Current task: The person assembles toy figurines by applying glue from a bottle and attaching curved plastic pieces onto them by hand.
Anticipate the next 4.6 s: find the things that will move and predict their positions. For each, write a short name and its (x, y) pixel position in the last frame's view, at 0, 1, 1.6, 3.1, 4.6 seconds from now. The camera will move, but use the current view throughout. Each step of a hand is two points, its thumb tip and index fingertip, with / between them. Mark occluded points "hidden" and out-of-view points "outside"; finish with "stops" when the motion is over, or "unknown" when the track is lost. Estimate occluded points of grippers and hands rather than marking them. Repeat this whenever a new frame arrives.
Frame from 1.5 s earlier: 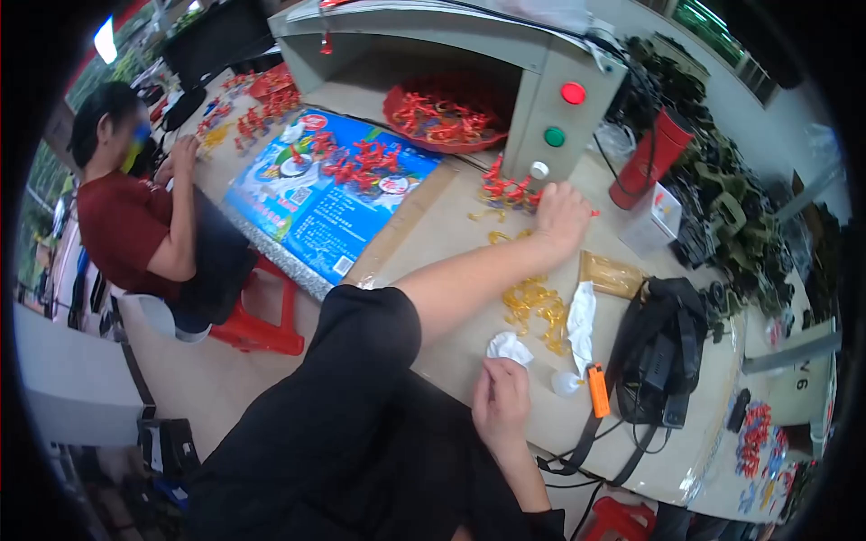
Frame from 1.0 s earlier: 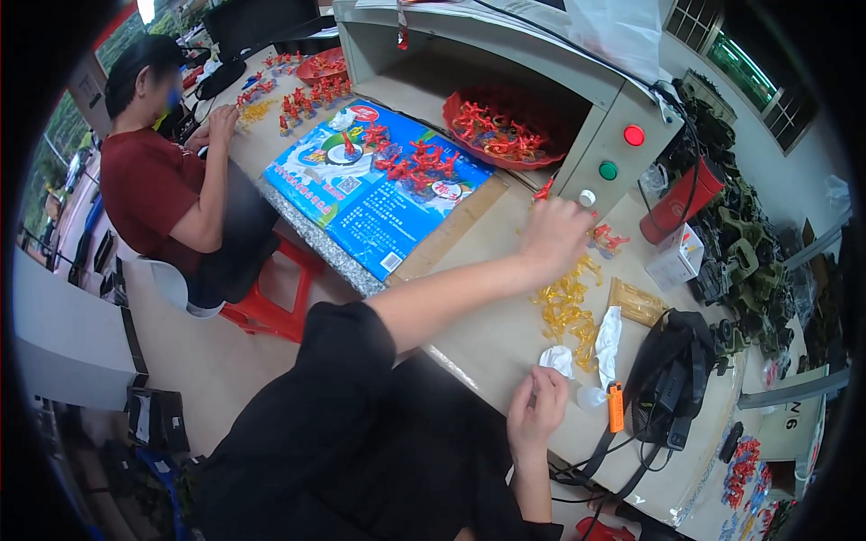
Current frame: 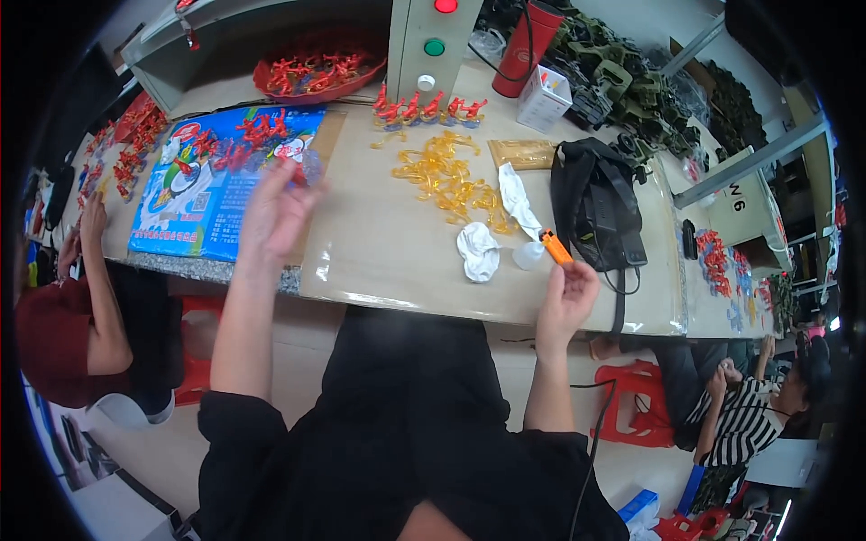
red figurine with blue base: (296, 170) (422, 239) stops
white glue bottle with yellow nozzle: (528, 254) (524, 235) (501, 239) (486, 255) (501, 246)
left hand: (292, 164)/(292, 154) (436, 267)/(416, 217) (433, 266)/(414, 226) (437, 274)/(418, 242) (432, 272)/(414, 239)
right hand: (559, 271)/(574, 265) (538, 237)/(532, 220) (523, 231)/(513, 224) (485, 261)/(493, 244) (518, 247)/(508, 236)

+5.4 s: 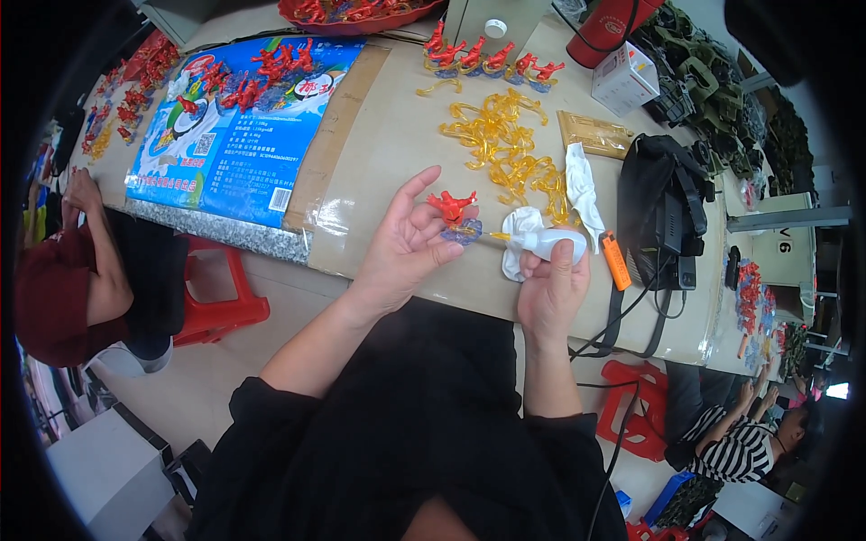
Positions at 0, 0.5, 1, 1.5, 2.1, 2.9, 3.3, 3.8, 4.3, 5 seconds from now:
red figurine with blue base: (455, 214) (456, 217) (455, 215) (456, 224) (462, 212) (470, 209) (468, 210) (466, 208) (466, 209) (441, 182)
white glue bottle with yellow nozzle: (552, 243) (550, 245) (550, 244) (550, 242) (560, 239) (552, 251) (542, 253) (534, 255) (532, 253) (589, 258)
left hand: (462, 249)/(440, 174) (464, 253)/(437, 170) (465, 253)/(438, 171) (466, 257)/(438, 175) (468, 251)/(452, 192) (462, 245)/(470, 215) (461, 246)/(472, 217) (459, 244)/(470, 216) (456, 244)/(470, 217) (440, 221)/(436, 184)

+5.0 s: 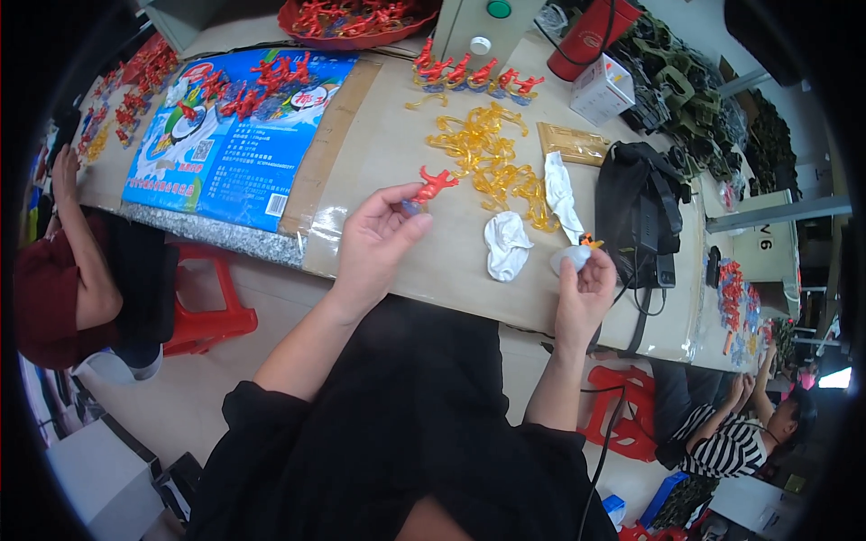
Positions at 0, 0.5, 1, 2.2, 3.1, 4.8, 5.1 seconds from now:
red figurine with blue base: (429, 189) (429, 192) hidden (423, 191) (436, 191) (446, 200) (444, 205)
curved translucent yellow plastic piece: hidden hidden (498, 180) (480, 238) (464, 197) (431, 205) (426, 208)
right hand: (566, 263)/(588, 251) (561, 270)/(589, 259) (502, 188)/(511, 178) (481, 244)/(487, 207) (479, 212)/(478, 202) (461, 224)/(460, 216) (462, 230)/(462, 222)

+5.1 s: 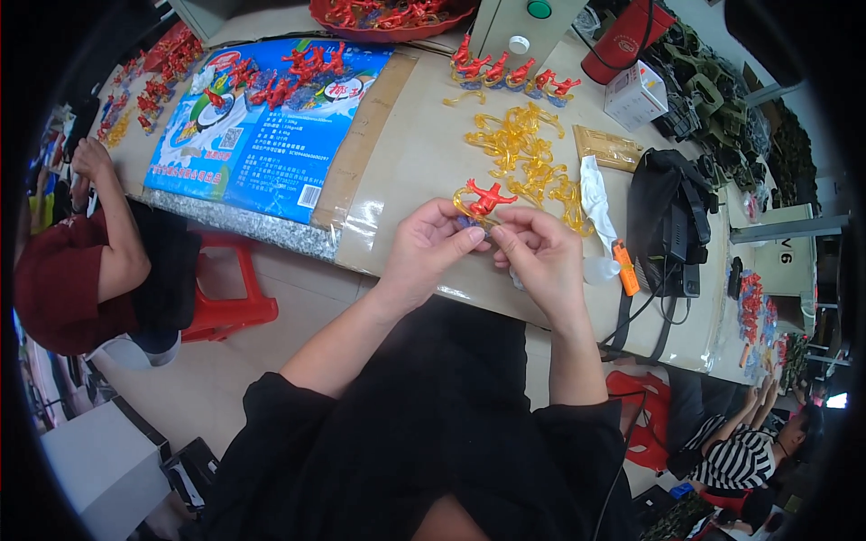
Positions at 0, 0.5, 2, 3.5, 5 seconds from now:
red figurine with blue base: (484, 204) (490, 213) (482, 225) (483, 234) (479, 217)
curved translucent yellow plastic piece: (465, 207) (471, 215) (462, 223) (481, 223) (485, 214)
left hand: (479, 231)/(481, 212) (476, 234)/(481, 223) (471, 242)/(470, 233) (481, 246)/(473, 202) (474, 224)/(485, 204)
right hand: (500, 231)/(501, 223) (498, 243)/(503, 233) (486, 254)/(494, 243) (496, 251)/(488, 222) (501, 222)/(496, 218)

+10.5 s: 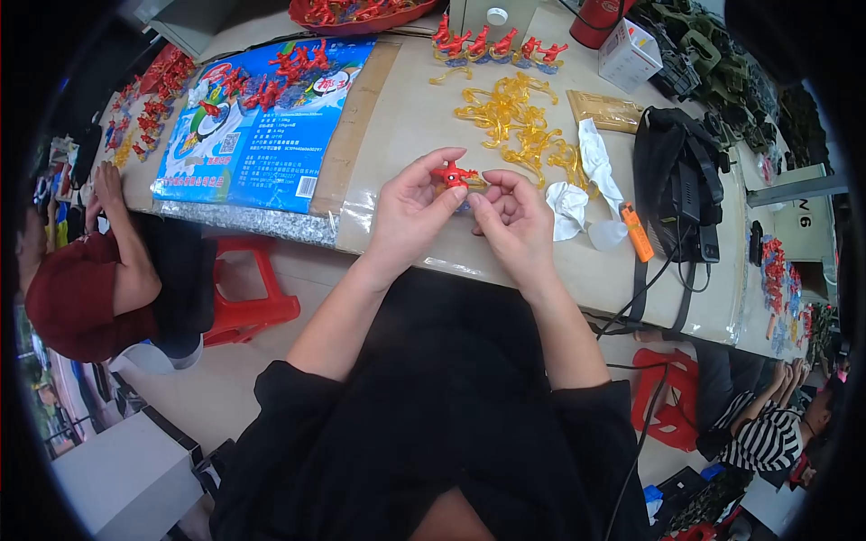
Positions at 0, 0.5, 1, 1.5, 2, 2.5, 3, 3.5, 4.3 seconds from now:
red figurine with blue base: (457, 180) (468, 190) (470, 193) (456, 184) (454, 182) (460, 179) (450, 183) (457, 183) (459, 183)
curved translucent yellow plastic piece: (474, 181) (479, 185) (479, 189) (472, 187) (471, 188) (464, 192) (430, 188) (437, 185) (440, 186)
left hand: (467, 193)/(463, 150) (470, 200)/(474, 176) (473, 202)/(482, 185) (467, 199)/(454, 157) (464, 197)/(449, 158) (460, 207)/(468, 171) (449, 194)/(460, 187) (453, 194)/(463, 189) (455, 197)/(472, 186)
right hand: (477, 202)/(487, 180) (486, 200)/(493, 189) (487, 199)/(490, 195) (480, 204)/(484, 185) (472, 212)/(473, 190) (472, 217)/(482, 201) (494, 196)/(490, 189) (479, 209)/(478, 206) (475, 207)/(479, 206)

